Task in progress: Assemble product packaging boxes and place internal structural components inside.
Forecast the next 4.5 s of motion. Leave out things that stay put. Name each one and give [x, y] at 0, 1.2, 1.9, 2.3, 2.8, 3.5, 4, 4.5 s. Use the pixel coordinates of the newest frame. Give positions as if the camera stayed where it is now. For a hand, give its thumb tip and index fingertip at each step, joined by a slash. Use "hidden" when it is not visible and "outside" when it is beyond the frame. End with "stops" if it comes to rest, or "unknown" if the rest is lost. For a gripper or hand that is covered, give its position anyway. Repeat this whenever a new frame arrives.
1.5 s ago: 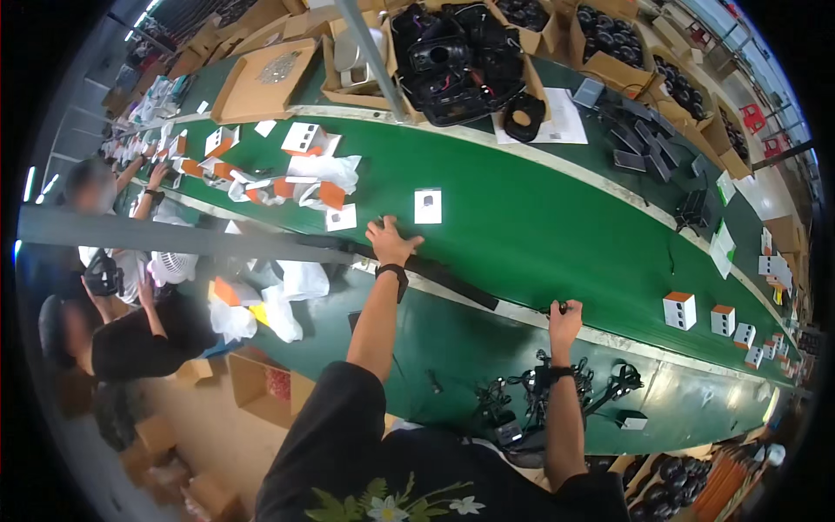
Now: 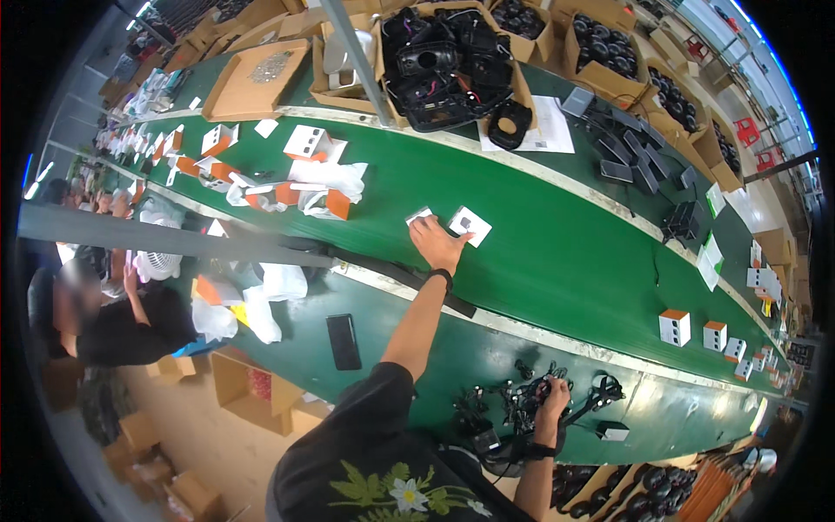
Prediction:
white printed leaflet: [419, 217] [400, 368] hidden hidden hidden hidden hidden hidden
white printed leaflet: [470, 226] [398, 336] hidden hidden hidden hidden hidden hidden
orange and white product box: [326, 204] [326, 204] [326, 204] [326, 204] [384, 219] [448, 326] [456, 348] [450, 353]
small bundled black cable: [555, 377] [555, 387] [574, 397] [581, 426] [533, 391] [530, 386] hidden hidden
left hand: [477, 236]/[440, 219] [395, 354]/[392, 339] [299, 414]/[300, 414] [328, 406]/[325, 396] [389, 239]/[372, 188] [444, 334]/[439, 305] [445, 336]/[434, 328] [443, 340]/[442, 327]
right hand: [554, 376]/[555, 385] [555, 389]/[554, 383] [567, 399]/[585, 385] [571, 433]/[584, 422] [530, 399]/[540, 384] [531, 387]/[535, 380] [457, 351]/[456, 341] [467, 353]/[472, 347]

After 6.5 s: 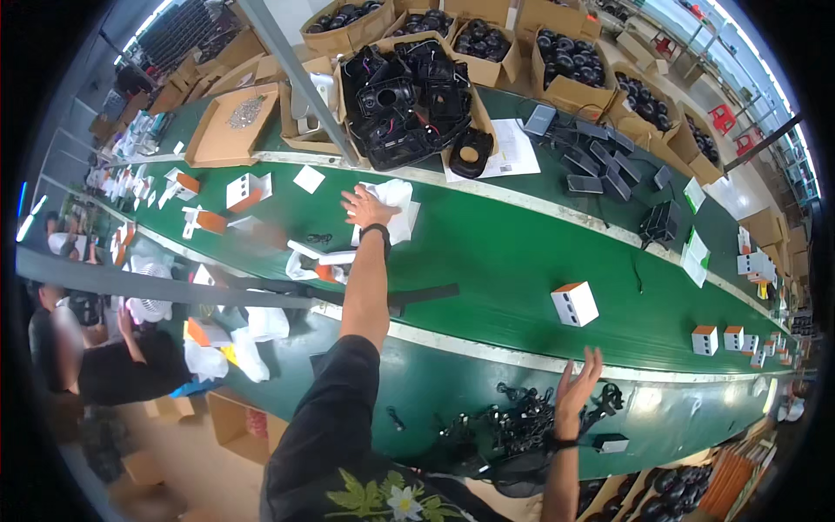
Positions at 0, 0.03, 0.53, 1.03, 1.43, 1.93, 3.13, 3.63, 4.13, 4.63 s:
orange box with white plastic bag: [390, 200] [383, 195] [339, 376] [183, 298] hidden hidden hidden hidden hidden hidden
orange and white product box: [244, 192] [244, 192] [244, 192] [244, 192] [244, 192] [244, 192] [252, 194] [269, 180] [222, 387] [173, 358]
white paper card: [309, 179] [309, 179] [309, 179] [309, 179] [309, 179] [354, 178] [300, 187] [317, 143] [235, 368] [288, 437]
white paper card: hidden hidden [378, 239] [378, 239] [378, 239] [372, 230] [392, 262] [457, 331] [383, 434] [243, 499]
left hand: [402, 212]/[369, 187] [393, 208]/[357, 183] [348, 368]/[335, 345] [195, 301]/[166, 318] [350, 188]/[343, 182] [374, 190]/[343, 175] [294, 188]/[296, 187] [327, 157]/[316, 161] [244, 373]/[241, 376] [295, 438]/[305, 427]
right hand: [577, 363]/[591, 350] [569, 367]/[583, 354] [548, 361]/[558, 345] [503, 356]/[505, 341] [438, 250]/[440, 231] [423, 254]/[426, 229] [468, 301]/[494, 278] [520, 347]/[540, 332] [487, 403]/[502, 388] [331, 453]/[337, 452]

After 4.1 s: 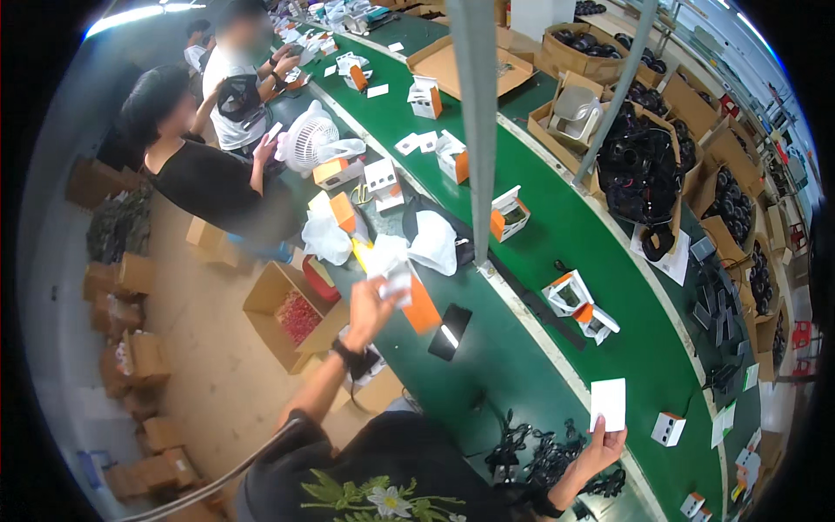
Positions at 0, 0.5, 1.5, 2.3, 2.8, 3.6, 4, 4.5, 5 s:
orange and white product box: [596, 322] [596, 322] [596, 322] [624, 358] [650, 388] [665, 399] [672, 402] [681, 411] [688, 415]
orange and white product box: [411, 299] [354, 236] hidden hidden hidden hidden hidden hidden hidden
white paper card: [394, 281] [436, 375] hidden hidden hidden hidden hidden hidden hidden
white paper card: [608, 405] [455, 434] hidden hidden hidden hidden hidden hidden hidden
small bundled black cable: hidden hidden hidden [590, 444] [646, 393] hidden hidden hidden hidden
left hand: [407, 291]/[396, 291] [444, 379]/[452, 372] [377, 371]/[373, 360] [614, 350]/[623, 343] [647, 375]/[655, 373] [632, 396]/[640, 388] [633, 395]/[639, 394] [633, 399]/[660, 389] [632, 401]/[645, 398]
right hand: [606, 417]/[617, 412] [476, 407]/[480, 408] [541, 492]/[546, 489] [578, 445]/[583, 445] [638, 404]/[647, 398] [634, 405]/[648, 399] [632, 404]/[636, 403] [630, 411]/[641, 405] [639, 416]/[647, 408]

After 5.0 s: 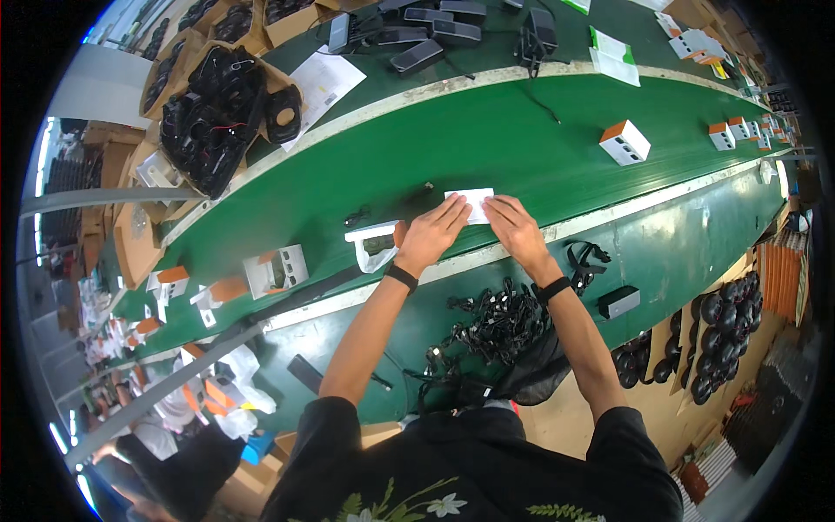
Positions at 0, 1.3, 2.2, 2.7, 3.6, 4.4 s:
orange and white product box: [470, 206] [536, 125] stops
orange and white product box: [374, 244] [407, 231] [428, 221] [438, 221] [457, 221] [455, 218]
small bundled black cable: [420, 192] [423, 187] [413, 225] hidden hidden hidden
left hand: [464, 225]/[470, 205] [412, 264]/[407, 255] [409, 230]/[401, 221] [435, 232]/[441, 210] [453, 242]/[462, 216] [456, 224]/[445, 211]
right hand: [492, 223]/[486, 207] [461, 190]/[450, 173] [442, 224]/[434, 210] [459, 238]/[461, 220] [471, 238]/[463, 213] [483, 234]/[461, 212]

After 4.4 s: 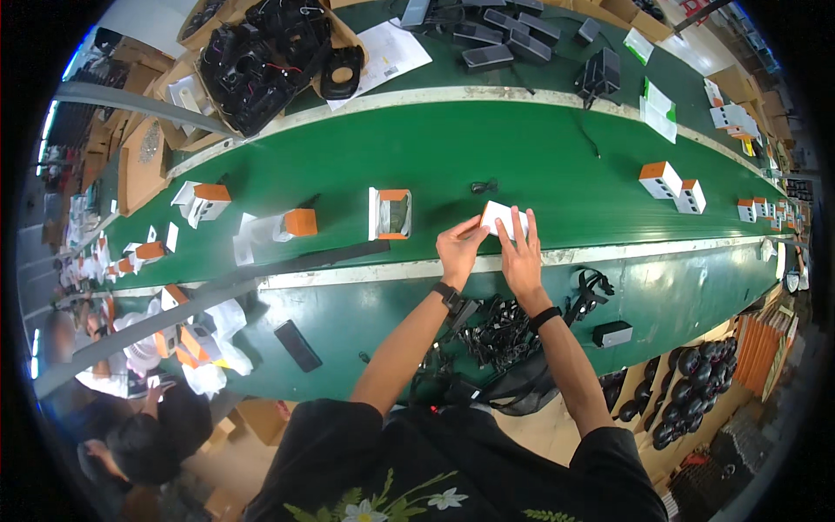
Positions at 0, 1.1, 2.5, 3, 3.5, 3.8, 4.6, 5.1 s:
orange and white product box: [504, 221] [542, 210] [595, 195] stops
orange and white product box: [390, 214] [390, 214] [434, 223] [460, 239] [460, 240] [474, 204] [392, 184] [392, 184]
orange and white product box: [290, 224] [290, 224] [290, 224] [290, 224] [290, 224] [290, 224] [318, 222] [327, 223]
small bundled black cable: [483, 187] [483, 187] [438, 223] hidden hidden hidden hidden hidden
small bundled black cable: hidden hidden hidden hidden hidden hidden [384, 248] [391, 214]
left hand: [490, 227]/[482, 212] [506, 241]/[496, 229] [443, 237]/[432, 201] [458, 250]/[463, 228] [455, 253]/[466, 231] [435, 258]/[439, 231] [391, 212]/[378, 193] [383, 224]/[387, 202]
right hand: [512, 243]/[500, 216] [559, 235]/[556, 204] [462, 231]/[455, 216] [476, 255]/[478, 237] [481, 257]/[479, 236] [502, 219]/[511, 199] [406, 252]/[399, 243] [399, 225]/[395, 209]

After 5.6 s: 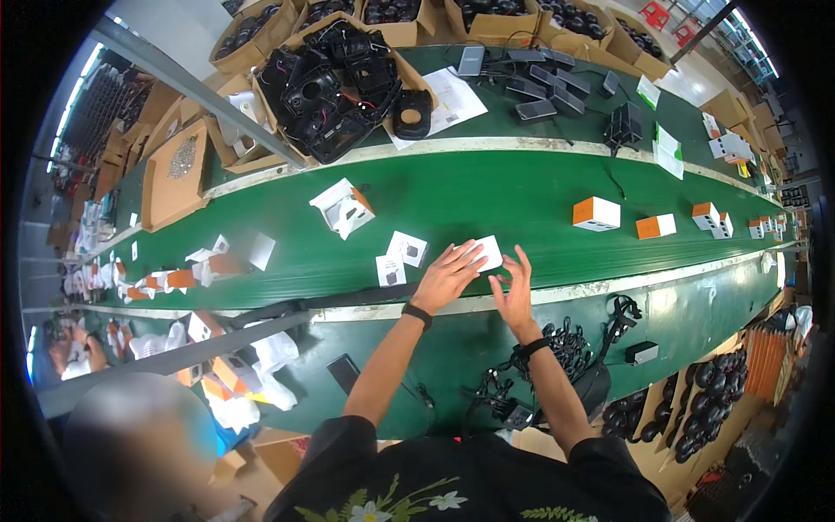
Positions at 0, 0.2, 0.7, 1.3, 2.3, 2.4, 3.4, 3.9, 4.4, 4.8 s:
orange and white product box: [484, 254] [488, 253] [497, 255] [495, 248] [517, 241] [522, 240] [596, 209] stops
orange and white product box: [343, 207] [343, 207] [343, 207] [343, 207] [343, 207] [343, 207] [375, 265] [415, 369] [397, 407] [395, 389]
small bundled black cable: hidden hidden hidden hidden hidden hidden hidden [537, 330] [420, 374] hidden
left hand: [479, 275]/[492, 255] [482, 273]/[493, 253] [493, 276]/[504, 252] [485, 263]/[489, 252] [488, 261]/[503, 241] [490, 259]/[503, 237] [371, 263]/[356, 248] [401, 345]/[392, 330] [406, 347]/[386, 335] [410, 361]/[401, 349]
right hand: [496, 276]/[507, 260] [505, 269]/[499, 252] [513, 270]/[510, 255] [514, 271]/[498, 253] [533, 265]/[520, 241] [541, 263]/[527, 239] [535, 307]/[538, 294] [551, 340]/[544, 327] [432, 380]/[425, 374] [418, 350]/[413, 338]

